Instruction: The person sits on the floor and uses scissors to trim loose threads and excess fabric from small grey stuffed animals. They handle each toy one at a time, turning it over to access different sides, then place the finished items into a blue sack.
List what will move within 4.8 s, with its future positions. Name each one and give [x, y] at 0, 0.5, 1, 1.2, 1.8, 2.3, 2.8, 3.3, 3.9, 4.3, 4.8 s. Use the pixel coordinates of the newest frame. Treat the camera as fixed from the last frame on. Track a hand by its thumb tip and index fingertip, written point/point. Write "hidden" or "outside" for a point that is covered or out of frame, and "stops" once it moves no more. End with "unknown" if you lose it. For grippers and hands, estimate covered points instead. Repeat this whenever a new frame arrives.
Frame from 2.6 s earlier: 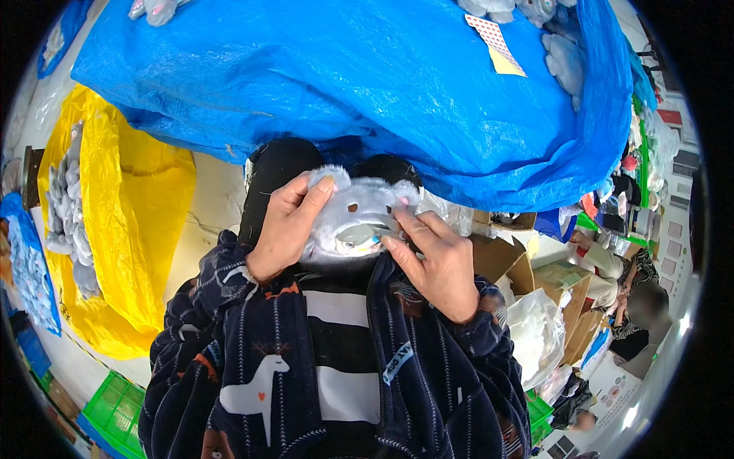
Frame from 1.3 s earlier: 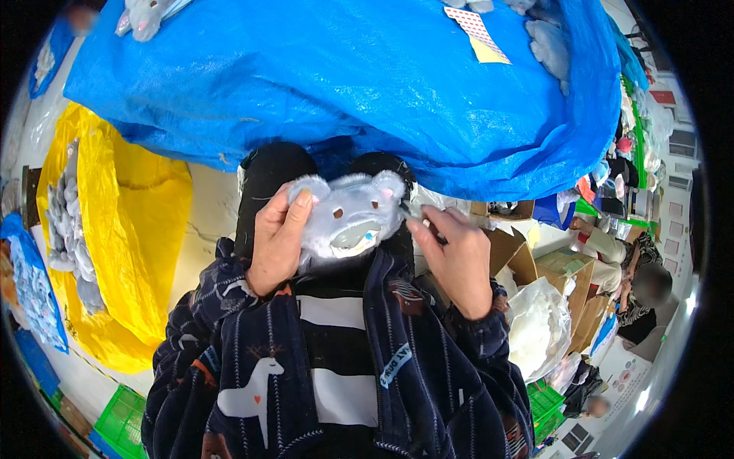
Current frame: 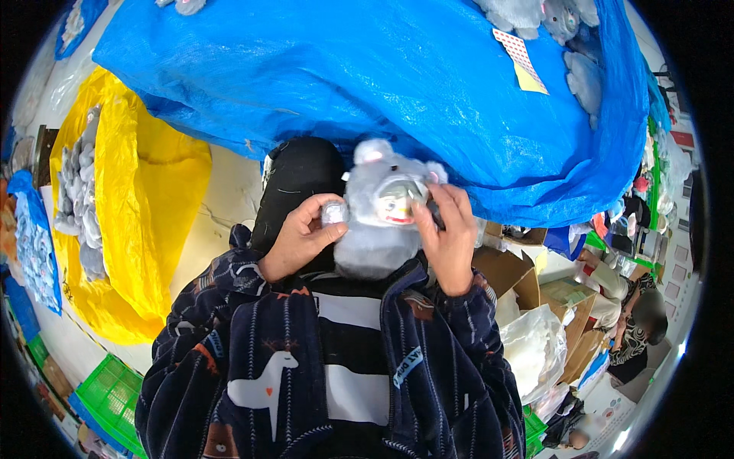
grey plush bear toy: [381, 218] [391, 212] [393, 211] [398, 202] [408, 196] [406, 199] [398, 221] [391, 218] [376, 197] stops
small metal thread snips: [431, 209] [387, 222] [376, 228] [367, 231] [365, 235] [387, 232] [492, 197] [480, 246] [448, 243] [435, 234] [432, 228]
left hand: [344, 230]/[344, 203] [357, 228]/[367, 201] [369, 243]/[381, 231] [371, 250]/[381, 235] [374, 246]/[381, 230] [374, 239]/[383, 223] [372, 234]/[376, 225] [350, 221]/[348, 209] [413, 232]/[408, 222] [414, 229]/[404, 222] [413, 229]/[402, 220]
right hand: [415, 206]/[429, 186] [387, 233]/[396, 204] [398, 243]/[390, 212] [392, 245]/[379, 217] [375, 235]/[376, 220] [380, 235]/[386, 216] [471, 189]/[468, 193] [464, 240]/[458, 245] [441, 242]/[449, 225] [427, 240]/[442, 222] [425, 233]/[439, 215]

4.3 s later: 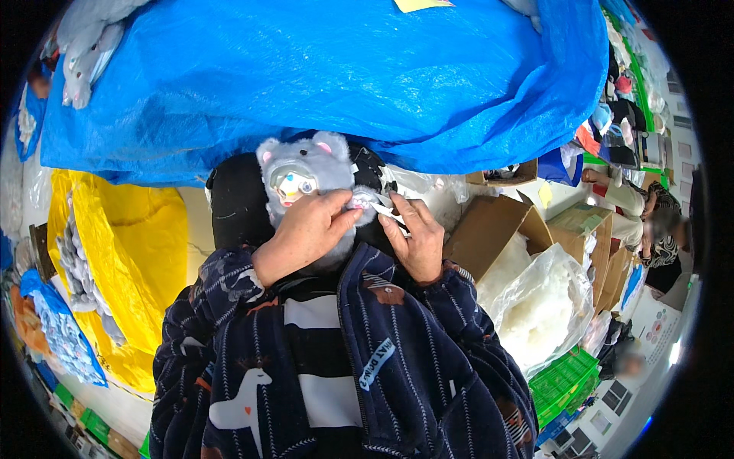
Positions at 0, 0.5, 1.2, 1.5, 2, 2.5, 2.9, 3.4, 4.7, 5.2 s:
grey plush bear toy: [310, 187] [309, 187] [312, 188] [312, 183] [311, 184] [311, 187] [312, 190] [312, 188] [324, 197] [323, 193]
small metal thread snips: [388, 210] [382, 206] [371, 200] [368, 198] [432, 200] [438, 183] [408, 182] [411, 203] [405, 186] [385, 196]
left hand: [359, 213]/[348, 208] [359, 213]/[347, 207] [361, 216]/[348, 210] [355, 213]/[356, 209] [358, 209]/[351, 205] [361, 212]/[352, 206] [364, 216]/[354, 211] [365, 207]/[350, 210] [310, 229]/[317, 212] [313, 222]/[315, 196]
right hand: [381, 220]/[392, 195] [377, 212]/[385, 188] [382, 213]/[379, 184] [368, 210]/[372, 183] [398, 204]/[406, 166] [422, 175]/[426, 178] [374, 197]/[382, 188] [397, 193]/[405, 201] [391, 200]/[386, 198] [358, 208]/[365, 208]

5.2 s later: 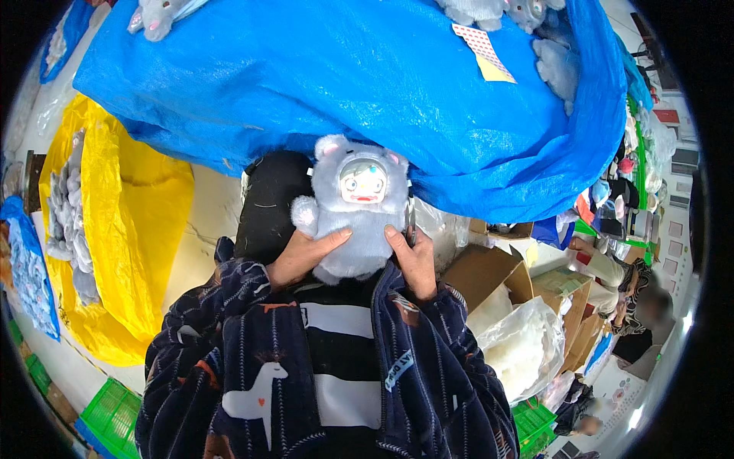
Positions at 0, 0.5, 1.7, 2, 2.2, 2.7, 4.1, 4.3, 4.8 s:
grey plush bear toy: [358, 209] [361, 197] [367, 199] [370, 194] [365, 190] [372, 194] hidden hidden hidden
grey plush bear toy: hidden outside outside outside outside outside outside outside [307, 109]
small metal thread snips: [411, 225] [424, 215] [406, 251] [395, 271] [414, 245] [416, 242] hidden hidden [440, 105]
left hand: [347, 232]/[349, 210] [310, 182]/[330, 182] [349, 223]/[360, 214] [355, 215]/[358, 209] [356, 217]/[360, 215] [346, 210]/[365, 220] [260, 174]/[269, 170] [264, 171]/[275, 165] [252, 211]/[204, 172]
right hand: [387, 230]/[388, 231] [404, 219]/[401, 221] [382, 260]/[384, 259] [376, 268]/[377, 270] [399, 245]/[389, 257] [387, 252]/[388, 254] outside outside [402, 144]/[394, 110]

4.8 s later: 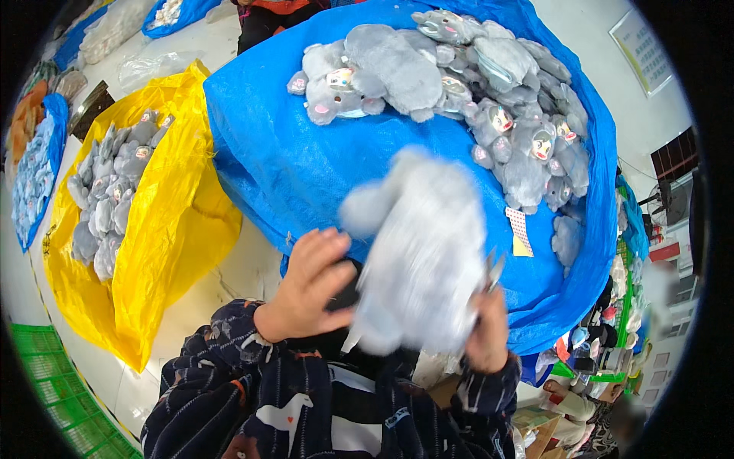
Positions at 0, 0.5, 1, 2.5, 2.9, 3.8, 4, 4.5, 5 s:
grey plush bear toy: [420, 252] [390, 333] [395, 342] [388, 335] [389, 333] [390, 351] [401, 361] stops
small metal thread snips: [492, 275] [440, 346] [425, 329] [436, 330] [439, 338] [435, 367] [438, 353] [412, 358] [413, 337]
left hand: [362, 302]/[355, 266] [371, 333]/[379, 315] [396, 335]/[397, 317] [385, 312]/[390, 310] [376, 305]/[384, 300] [355, 359]/[370, 326] [381, 373]/[391, 345] [398, 363]/[404, 345] [403, 364]/[406, 345]
right hand: [468, 293]/[463, 269] [425, 339]/[419, 344] [411, 328]/[420, 317] [418, 328]/[411, 333] [425, 332]/[431, 325] [420, 365]/[419, 361] [422, 347]/[422, 337] [409, 363]/[417, 353] [419, 360]/[426, 355]

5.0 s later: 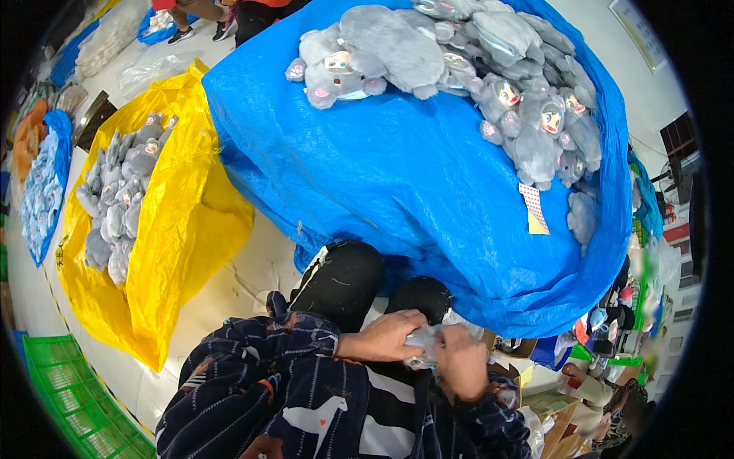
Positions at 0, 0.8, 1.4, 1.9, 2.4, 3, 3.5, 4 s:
grey plush bear toy: [422, 347] [397, 333] [388, 320] [400, 315] [408, 308] [409, 312] [412, 312] [409, 321]
small metal thread snips: [428, 321] [427, 283] [438, 318] [400, 317] [398, 317] [405, 322] [405, 322] [450, 309]
left hand: [419, 349]/[421, 330] [400, 326]/[401, 309] [357, 332]/[362, 317] [372, 316]/[378, 316] [379, 321]/[389, 313] [385, 322]/[395, 320] [386, 325]/[396, 323] [390, 324]/[397, 326]
right hand: [435, 345]/[443, 339] [420, 292]/[426, 301] [425, 312]/[432, 305] [399, 327]/[412, 305] [394, 329]/[408, 307] [403, 336]/[417, 312] [403, 334]/[416, 311] [444, 319]/[442, 305]

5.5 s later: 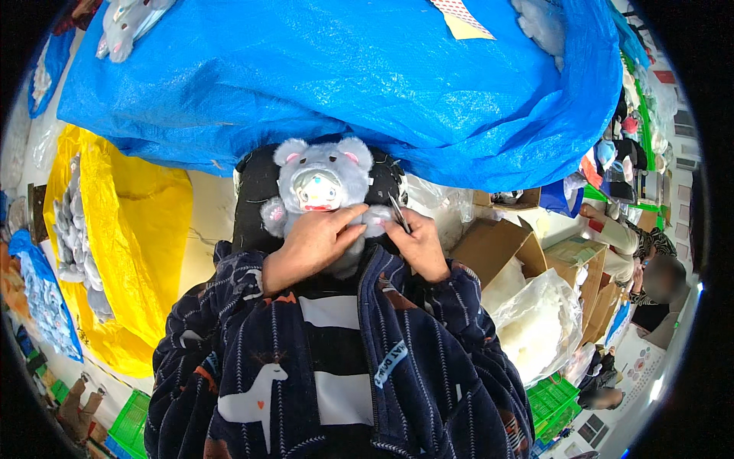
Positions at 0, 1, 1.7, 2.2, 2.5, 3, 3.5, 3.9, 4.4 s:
grey plush bear toy: [323, 201] [334, 208] [336, 194] [320, 200] [327, 193] [326, 173] [338, 171] [316, 175] [318, 177]
small metal thread snips: [399, 213] [394, 218] [404, 208] [409, 197] hidden hidden hidden hidden hidden
left hand: [359, 233]/[358, 210] [296, 221]/[298, 214] [314, 229]/[316, 209] [272, 221]/[285, 232] [288, 248]/[296, 219] [313, 230]/[320, 203] [297, 201]/[320, 196] [298, 202]/[318, 200] [289, 191]/[311, 182]
right hand: [385, 222]/[380, 220] [376, 228]/[379, 211] [377, 213]/[378, 204] [359, 221]/[394, 187] [360, 236]/[384, 208] [356, 204]/[364, 197] [358, 201]/[354, 201] [354, 193]/[354, 186] [334, 212]/[342, 188]

